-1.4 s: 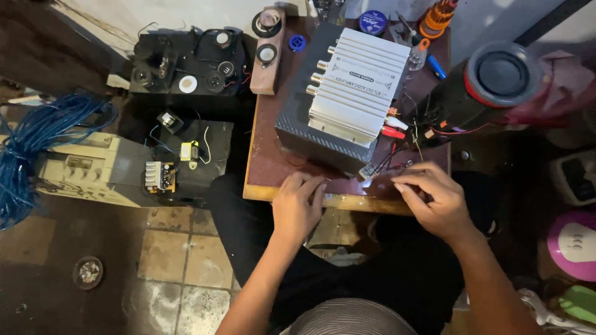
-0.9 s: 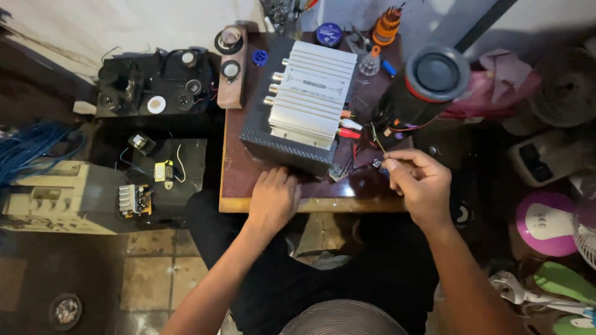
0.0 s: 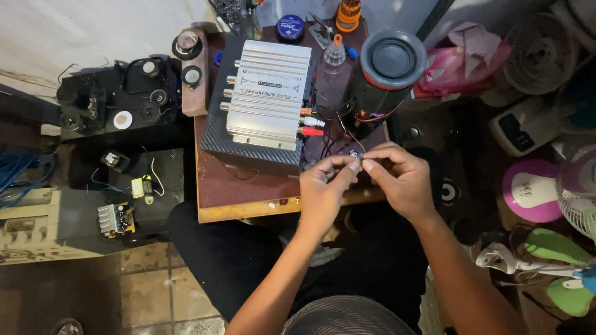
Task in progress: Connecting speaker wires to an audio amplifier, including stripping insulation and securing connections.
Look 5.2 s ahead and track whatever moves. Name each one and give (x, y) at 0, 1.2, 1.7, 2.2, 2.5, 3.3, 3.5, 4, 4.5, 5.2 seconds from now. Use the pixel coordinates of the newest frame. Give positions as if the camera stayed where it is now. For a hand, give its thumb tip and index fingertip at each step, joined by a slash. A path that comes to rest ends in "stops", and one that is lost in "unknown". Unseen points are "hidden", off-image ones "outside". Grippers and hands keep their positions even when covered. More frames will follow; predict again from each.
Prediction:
thin red and black speaker wire: (361, 162) (358, 162) (357, 159) (352, 165) (351, 163) (360, 169) (376, 146) (359, 165) (359, 167) (367, 146)
left hand: (356, 164)/(358, 161) (353, 158)/(355, 156) (353, 154)/(356, 153) (342, 168)/(341, 166) (325, 178)/(326, 177) (356, 175)/(355, 177) (368, 188)/(369, 190) (354, 173)/(358, 172) (357, 170)/(358, 175) (360, 170)/(361, 174)
right hand: (363, 162)/(361, 157) (360, 164)/(360, 159) (358, 162)/(357, 158) (360, 161)/(355, 161) (355, 161)/(355, 159) (359, 167)/(361, 168) (378, 144)/(377, 144) (367, 163)/(360, 158) (359, 166)/(358, 166) (373, 144)/(372, 144)

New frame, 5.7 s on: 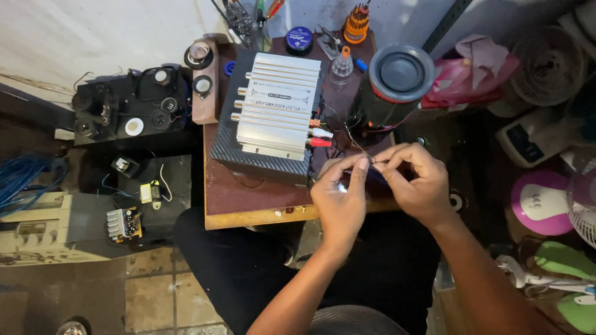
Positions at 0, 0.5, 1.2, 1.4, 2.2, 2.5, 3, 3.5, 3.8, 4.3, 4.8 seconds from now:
left hand: (366, 160)/(366, 155) (371, 161)/(371, 156) (368, 163)/(369, 164) (362, 161)/(364, 162) (362, 169)/(363, 167) (359, 170)/(364, 167) (368, 178)/(362, 176) (366, 172)/(361, 175) stops
right hand: (376, 161)/(382, 165) (379, 163)/(390, 171) (377, 154)/(371, 154) (375, 155)/(371, 158) (371, 161)/(363, 162) (382, 165)/(374, 158) (386, 159)/(391, 162) (395, 159)/(384, 155) (395, 170)/(381, 160) (392, 161)/(388, 161) (382, 160)/(380, 155)

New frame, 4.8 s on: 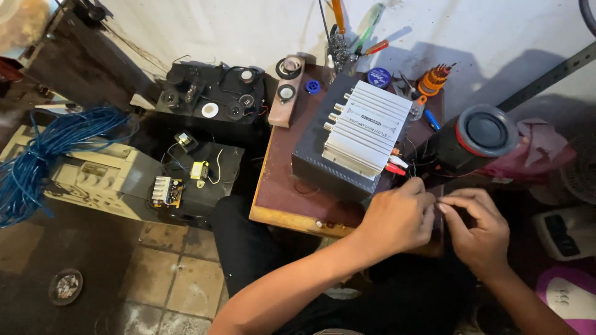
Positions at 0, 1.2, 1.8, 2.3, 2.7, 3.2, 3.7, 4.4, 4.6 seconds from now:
left hand: (430, 209)/(424, 210) (427, 210)/(420, 213) (427, 208)/(420, 216) (428, 212)/(424, 213) (430, 208)/(423, 211) (431, 208)/(426, 210) (426, 214)/(423, 211) (432, 202)/(433, 202) (434, 202)/(437, 201)
right hand: (443, 203)/(443, 198) (446, 210)/(444, 200) (454, 213)/(443, 209) (438, 210)/(439, 207) (442, 205)/(441, 199) (443, 206)/(441, 201) (436, 211)/(435, 215) (450, 201)/(442, 199) (438, 203)/(436, 205)

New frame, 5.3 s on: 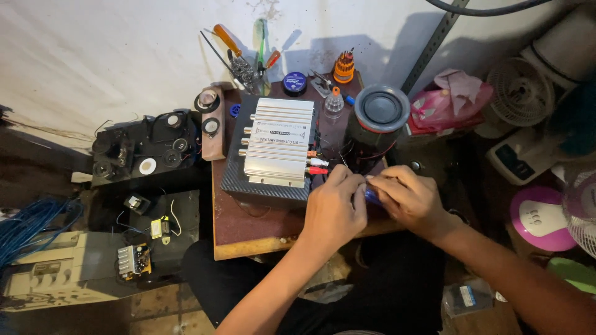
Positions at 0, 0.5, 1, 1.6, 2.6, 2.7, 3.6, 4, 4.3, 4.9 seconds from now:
thin red and black speaker wire: (366, 181) (370, 186) (357, 173) (341, 156) (326, 142) (326, 142) (332, 143) (334, 143) (334, 147) (334, 150)
left hand: (362, 187)/(364, 186) (358, 194)/(363, 190) (348, 179)/(360, 162) (308, 158)/(296, 137) (314, 151)/(269, 105) (314, 152)/(272, 106) (324, 145)/(321, 148) (326, 147)/(325, 136) (324, 148)/(326, 148) (324, 152)/(328, 153)
right hand: (373, 184)/(367, 181) (378, 190)/(375, 195) (363, 183)/(359, 172) (347, 154)/(342, 152) (335, 140)/(330, 142) (334, 137)/(331, 141) (339, 140)/(336, 139) (344, 141)/(340, 138) (337, 146)/(337, 140) (342, 145)/(337, 147)

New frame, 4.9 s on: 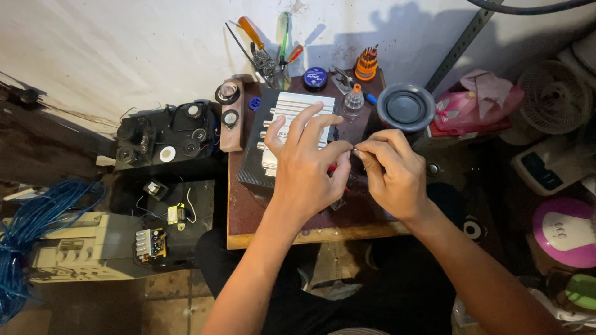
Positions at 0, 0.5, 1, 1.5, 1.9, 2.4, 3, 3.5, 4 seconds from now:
thin red and black speaker wire: (354, 149) (358, 150) (358, 148) (359, 148) (379, 154) (385, 158) (394, 155) (409, 149) (372, 141)
left hand: (343, 151)/(347, 152) (340, 143)/(343, 145) (353, 148)/(351, 148) (357, 147)/(353, 148) (324, 139)/(320, 119) (337, 151)/(322, 112) (332, 146)/(315, 110) (330, 147)/(312, 110) (340, 146)/(294, 106)
right hand: (362, 144)/(357, 146) (363, 146)/(360, 145) (362, 147)/(359, 147) (363, 150)/(359, 148) (392, 146)/(389, 142) (396, 161)/(394, 157) (411, 156)/(410, 152) (424, 143)/(422, 143) (382, 142)/(377, 139)

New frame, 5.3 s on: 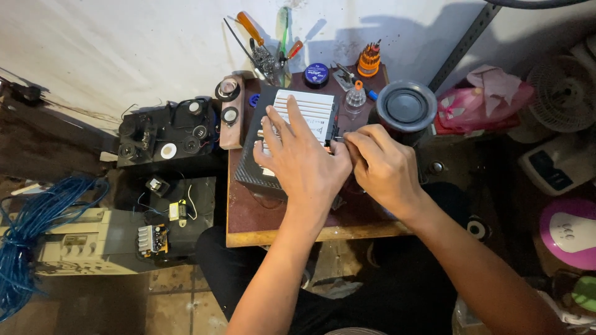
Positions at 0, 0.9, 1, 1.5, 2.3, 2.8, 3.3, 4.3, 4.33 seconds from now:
left hand: (330, 148)/(289, 101) (329, 146)/(291, 100) (337, 143)/(305, 103) (335, 138)/(340, 142) (333, 150)/(290, 104) (331, 149)/(289, 102) (331, 150)/(289, 102) (339, 144)/(335, 124) (340, 142)/(336, 127)

